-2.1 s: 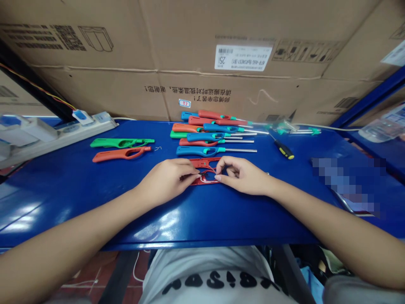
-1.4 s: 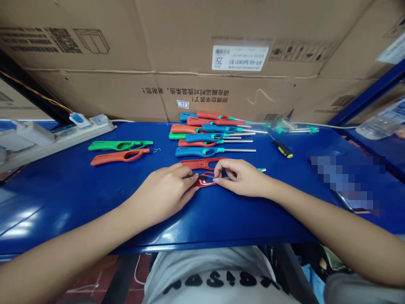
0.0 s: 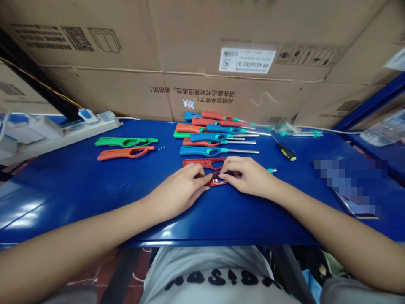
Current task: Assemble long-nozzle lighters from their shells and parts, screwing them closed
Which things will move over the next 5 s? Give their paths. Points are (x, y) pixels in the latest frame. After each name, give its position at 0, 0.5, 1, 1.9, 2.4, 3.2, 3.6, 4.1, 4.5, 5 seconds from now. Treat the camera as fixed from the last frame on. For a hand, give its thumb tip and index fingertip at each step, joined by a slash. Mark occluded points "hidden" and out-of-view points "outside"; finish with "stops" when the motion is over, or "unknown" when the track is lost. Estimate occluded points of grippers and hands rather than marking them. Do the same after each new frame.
right hand: (222, 178)/(220, 181) (228, 185)/(228, 185) (229, 189)/(230, 191) (228, 183)/(222, 188) (231, 169)/(225, 168) (286, 136)/(286, 129) (288, 142)/(283, 138) (285, 141)/(283, 137) (291, 141)/(286, 131) (282, 142)/(286, 140)

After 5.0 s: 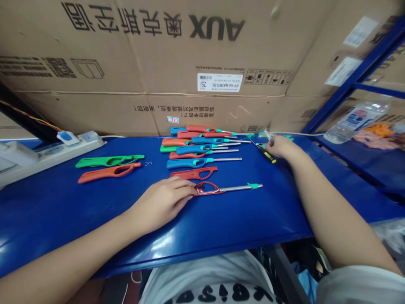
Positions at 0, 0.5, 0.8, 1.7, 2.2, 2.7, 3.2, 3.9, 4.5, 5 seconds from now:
teal plastic trigger: hidden (258, 144) (243, 163) (227, 176) (221, 177) (207, 188) (205, 189) (202, 190) stops
right hand: (261, 148)/(264, 146) (264, 146)/(264, 149) (256, 150)/(259, 154) (226, 173)/(231, 176) (227, 181)/(230, 181) (216, 189)/(215, 192) (214, 191)/(214, 194) (210, 193)/(213, 195) (211, 193)/(213, 197) (214, 192)/(213, 197)

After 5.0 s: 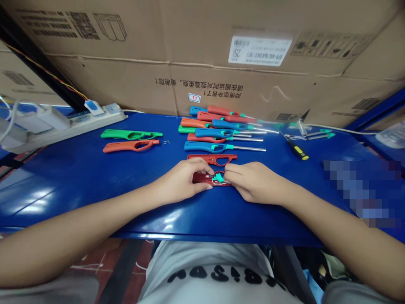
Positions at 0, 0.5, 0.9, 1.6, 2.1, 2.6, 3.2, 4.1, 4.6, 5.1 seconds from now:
left hand: (210, 186)/(214, 176) (210, 186)/(214, 177) (210, 185)/(215, 177) (210, 186)/(214, 177) (212, 189)/(214, 178) (214, 190)/(222, 176) (216, 190)/(218, 181) (215, 190)/(217, 180) (217, 180)/(219, 178) (217, 184)/(217, 185)
right hand: (232, 180)/(230, 185) (232, 181)/(228, 184) (231, 181)/(229, 184) (228, 181)/(230, 185) (231, 183)/(231, 188) (224, 187)/(231, 186) (221, 183)/(230, 183) (221, 183)/(229, 181) (226, 187)/(224, 187) (226, 192)/(224, 192)

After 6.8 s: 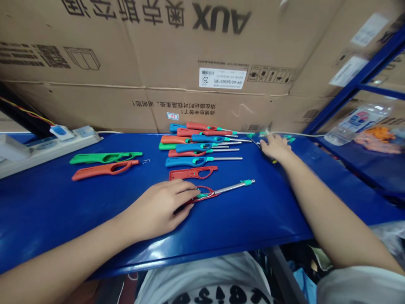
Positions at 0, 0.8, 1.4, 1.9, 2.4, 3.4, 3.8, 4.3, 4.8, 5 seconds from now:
open red lighter shell with metal nozzle: (204, 193) (206, 194) (196, 196) (203, 192) stops
clear lighter gas tank: hidden (198, 153) (186, 173) (191, 177) (190, 184) (191, 183) (194, 184) stops
left hand: (191, 203)/(202, 197) (196, 182)/(201, 170) (195, 179)/(193, 178) (188, 174)/(189, 187) (198, 185)/(198, 185) (197, 186)/(197, 183) (194, 178)/(182, 201) stops
right hand: (260, 139)/(263, 137) (218, 166)/(208, 162) (205, 201)/(202, 201) (205, 189)/(209, 189) (207, 188)/(209, 189) (207, 187)/(206, 188) (207, 185)/(210, 186) (205, 187)/(207, 188) stops

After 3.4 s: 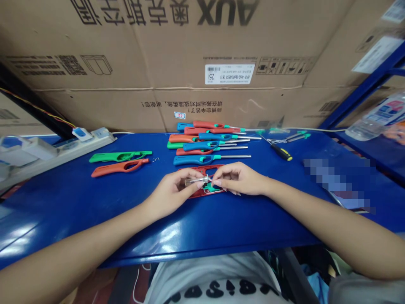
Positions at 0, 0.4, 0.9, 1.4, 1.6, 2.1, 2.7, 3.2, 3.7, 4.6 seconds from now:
left hand: (204, 184)/(204, 181) (200, 176)/(189, 198) (200, 176)/(191, 198) (200, 176)/(191, 198) (200, 176)/(191, 198) (200, 176)/(190, 198) (202, 178)/(190, 199) (202, 176)/(191, 201) (203, 175)/(191, 201) (204, 177)/(197, 198)

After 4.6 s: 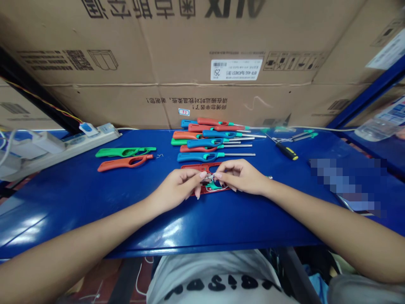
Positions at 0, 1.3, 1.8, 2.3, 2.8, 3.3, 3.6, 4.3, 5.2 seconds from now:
clear lighter gas tank: (206, 177) (205, 175) (204, 178) (201, 184) (200, 187) stops
left hand: (208, 174)/(200, 194) (206, 171)/(199, 191) (207, 174)/(200, 195) (201, 180)/(202, 181) (200, 189)/(202, 187) (200, 191)/(203, 190) (200, 191)/(204, 190) (199, 190)/(200, 191) (197, 190)/(199, 191)
right hand: (212, 177)/(218, 181) (213, 176)/(214, 180) (212, 178)/(213, 182) (217, 169)/(215, 170) (217, 169)/(214, 171) (217, 181)/(210, 179) (220, 195)/(205, 193) stops

